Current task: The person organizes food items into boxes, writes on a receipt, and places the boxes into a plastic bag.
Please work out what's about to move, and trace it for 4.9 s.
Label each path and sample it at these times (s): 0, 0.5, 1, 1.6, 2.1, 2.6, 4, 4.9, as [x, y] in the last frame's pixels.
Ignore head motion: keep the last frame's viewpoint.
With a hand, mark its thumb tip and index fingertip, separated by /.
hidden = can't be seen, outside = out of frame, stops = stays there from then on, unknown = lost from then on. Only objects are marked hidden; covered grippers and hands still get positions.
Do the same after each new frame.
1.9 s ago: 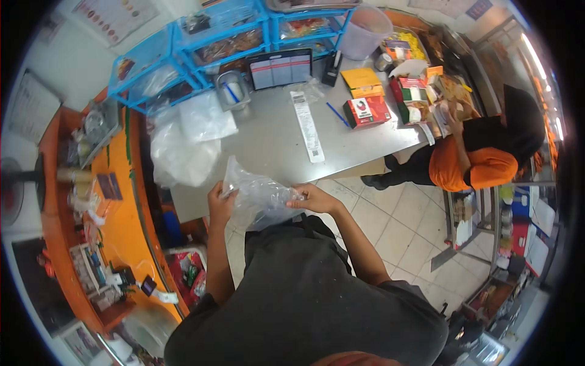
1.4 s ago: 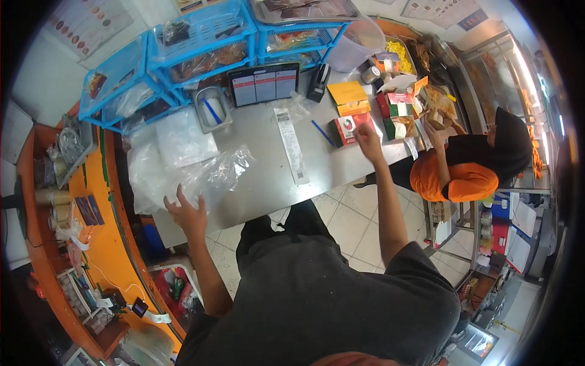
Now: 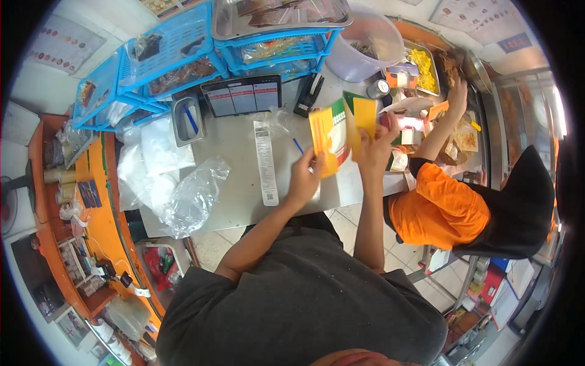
yellow cardboard food box: [340, 133] [256, 230] [247, 235] [339, 122] [249, 114] [226, 158] [343, 114] [349, 104]
long paper receipt: [266, 163] [266, 163] [266, 163] [266, 163] [266, 163] [275, 187] [354, 148] [354, 130]
red chicken-logo food box: [340, 122] [340, 122] [340, 122] [340, 122] [340, 122] [340, 122] [358, 112] hidden
left hand: [326, 159]/[324, 149] [261, 193]/[267, 189] [214, 250]/[223, 251] [314, 146]/[307, 135] [248, 156]/[234, 150] [230, 194]/[220, 191] [323, 143]/[312, 135] [330, 124]/[328, 108]
right hand: [361, 131]/[381, 113] [295, 263]/[292, 245] [299, 262]/[306, 247] [362, 149]/[371, 135] [262, 175]/[272, 165] [284, 188]/[284, 172] [343, 128]/[351, 113] [346, 128]/[365, 117]

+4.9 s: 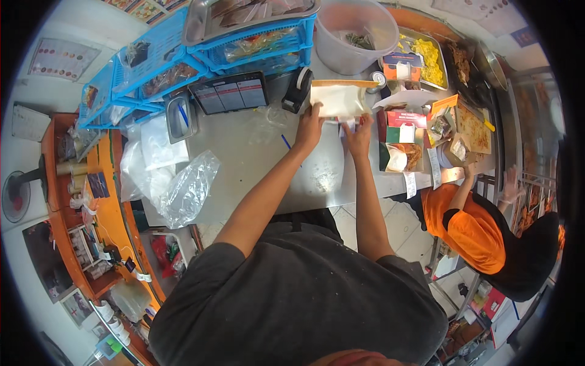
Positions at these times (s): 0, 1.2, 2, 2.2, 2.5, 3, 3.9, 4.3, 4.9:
yellow cardboard food box: [340, 99] [341, 79] stops
long paper receipt: [346, 126] [348, 111] stops
long paper receipt: [410, 184] [397, 186] [251, 194] [246, 195] [237, 193] stops
blue pen: [286, 142] [286, 142] [295, 149] [296, 154] [284, 186] [266, 186] [266, 182] [270, 191] [273, 194]
left hand: [324, 119]/[321, 103] [370, 187]/[370, 184] [256, 180]/[251, 165] [258, 201]/[261, 183] [263, 198]/[254, 173] [263, 206]/[250, 170] stops
right hand: [342, 124]/[362, 112] [395, 193]/[398, 193] [302, 158]/[306, 151] [303, 161]/[307, 157] [277, 182]/[278, 179] [260, 182]/[262, 176] [258, 179]/[260, 174] [262, 187]/[265, 182] [262, 191]/[264, 187]

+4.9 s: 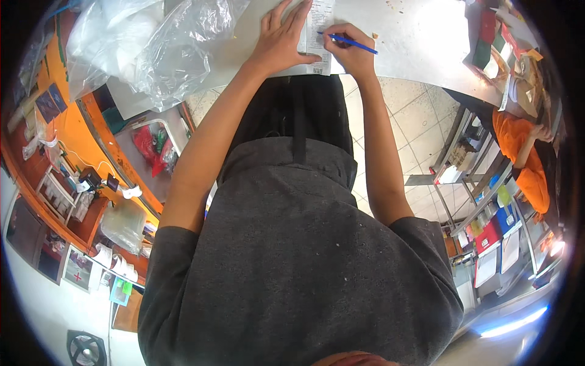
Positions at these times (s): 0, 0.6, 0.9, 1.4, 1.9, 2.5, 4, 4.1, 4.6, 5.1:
blue pen: [349, 42] [345, 52] [354, 47] [376, 35] outside stops
red chicken-logo food box: [492, 44] [492, 44] [492, 44] [492, 44] [483, 46] [435, 41] [407, 42] [407, 33] [405, 31] [407, 41]
left hand: [315, 58]/outside [317, 57]/outside [316, 59]/outside [313, 53]/[308, 6] [425, 53]/[426, 36] [403, 55]/[397, 34] [377, 15]/[368, 9] outside/[372, 6] [372, 3]/outside [362, 25]/[382, 37]
right hand: [324, 36]/[327, 30] [321, 51]/[324, 45] [331, 41]/[335, 37] [349, 45]/[363, 32] [490, 86]/[491, 84] [443, 74]/[443, 71] [445, 43]/[424, 36] [444, 28]/[421, 26] [441, 26]/[432, 24] [436, 36]/[421, 36]

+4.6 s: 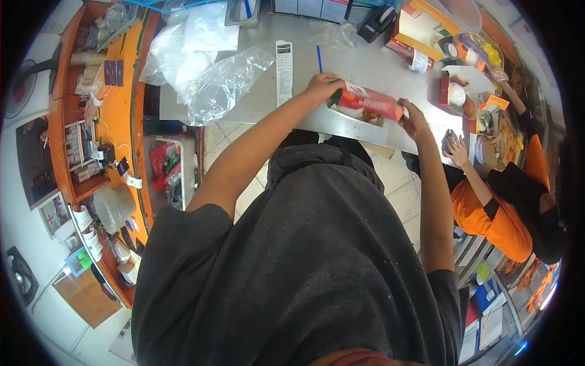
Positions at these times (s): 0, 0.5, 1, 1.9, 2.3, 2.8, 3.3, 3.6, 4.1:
red chicken-logo food box: [367, 104] [364, 109] [368, 102] [366, 102] [358, 102] [358, 99] [351, 98] stops
left hand: [344, 83]/[340, 81] [331, 98]/[348, 109] [369, 102]/[366, 100] [355, 90]/[340, 94] [343, 99]/[330, 91] [341, 102]/[330, 80] [287, 126]/[281, 132] [264, 124]/[269, 122] [331, 114]/[340, 107]
right hand: [401, 100]/[397, 100] [393, 107]/[386, 111] [392, 111]/[389, 106] [387, 111]/[398, 105] [379, 112]/[386, 112] [380, 103]/[386, 95] [322, 144]/[323, 140] [385, 141]/[384, 135] [449, 111]/[450, 113]

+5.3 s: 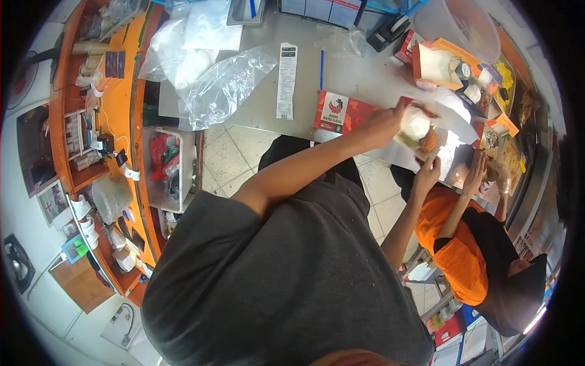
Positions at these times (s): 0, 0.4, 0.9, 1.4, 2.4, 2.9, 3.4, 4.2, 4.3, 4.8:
tan food box with red logo: [424, 131] [352, 124] [357, 129] [350, 127] [348, 128] [352, 121] [348, 127] [351, 129] [349, 124] [349, 130]
left hand: [390, 126]/[397, 100] [321, 119]/[324, 101] [335, 114]/[325, 104] [338, 108]/[327, 92] [348, 145]/[362, 109] [348, 131]/[362, 112] [337, 142]/[360, 126] [329, 142]/[347, 135] [329, 138]/[347, 132] [319, 139]/[335, 125]
right hand: [430, 157]/[426, 153] [384, 156]/[387, 147] [379, 132]/[384, 126] [379, 131]/[389, 125] [349, 146]/[363, 116] [367, 144]/[357, 123] [353, 152]/[349, 130] [350, 154]/[347, 136] [358, 145]/[357, 134] [464, 98]/[461, 101]

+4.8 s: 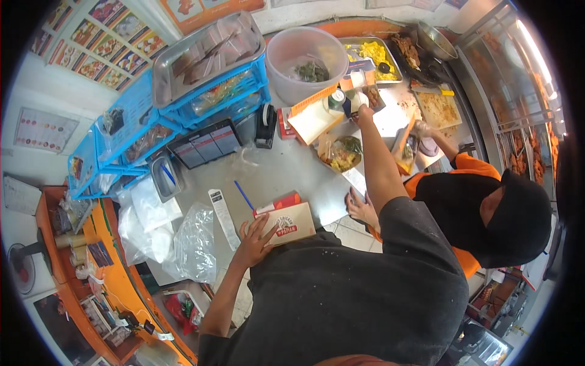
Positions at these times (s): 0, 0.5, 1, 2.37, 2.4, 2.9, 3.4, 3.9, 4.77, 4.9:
purple Mang Katsu food box: [365, 93] [356, 93] [357, 99] [267, 230] [266, 232] [275, 242] [275, 244] [283, 241] [288, 237] [287, 238]
left hand: [273, 245]/[276, 228] [253, 227]/[253, 213] [259, 226]/[263, 215] [257, 195]/[230, 175] [256, 199]/[230, 179] [258, 234]/[269, 226] [281, 230]/[273, 209] [277, 230]/[277, 213] [282, 233]/[276, 210] [283, 234]/[275, 212]
right hand: [355, 105]/[355, 109] [367, 106]/[372, 111] [387, 104]/[380, 89] [288, 183]/[283, 154] [291, 185]/[284, 158] [328, 208]/[314, 201] [290, 226]/[279, 211] [292, 223]/[281, 219] [294, 227]/[279, 220] [300, 220]/[287, 208]

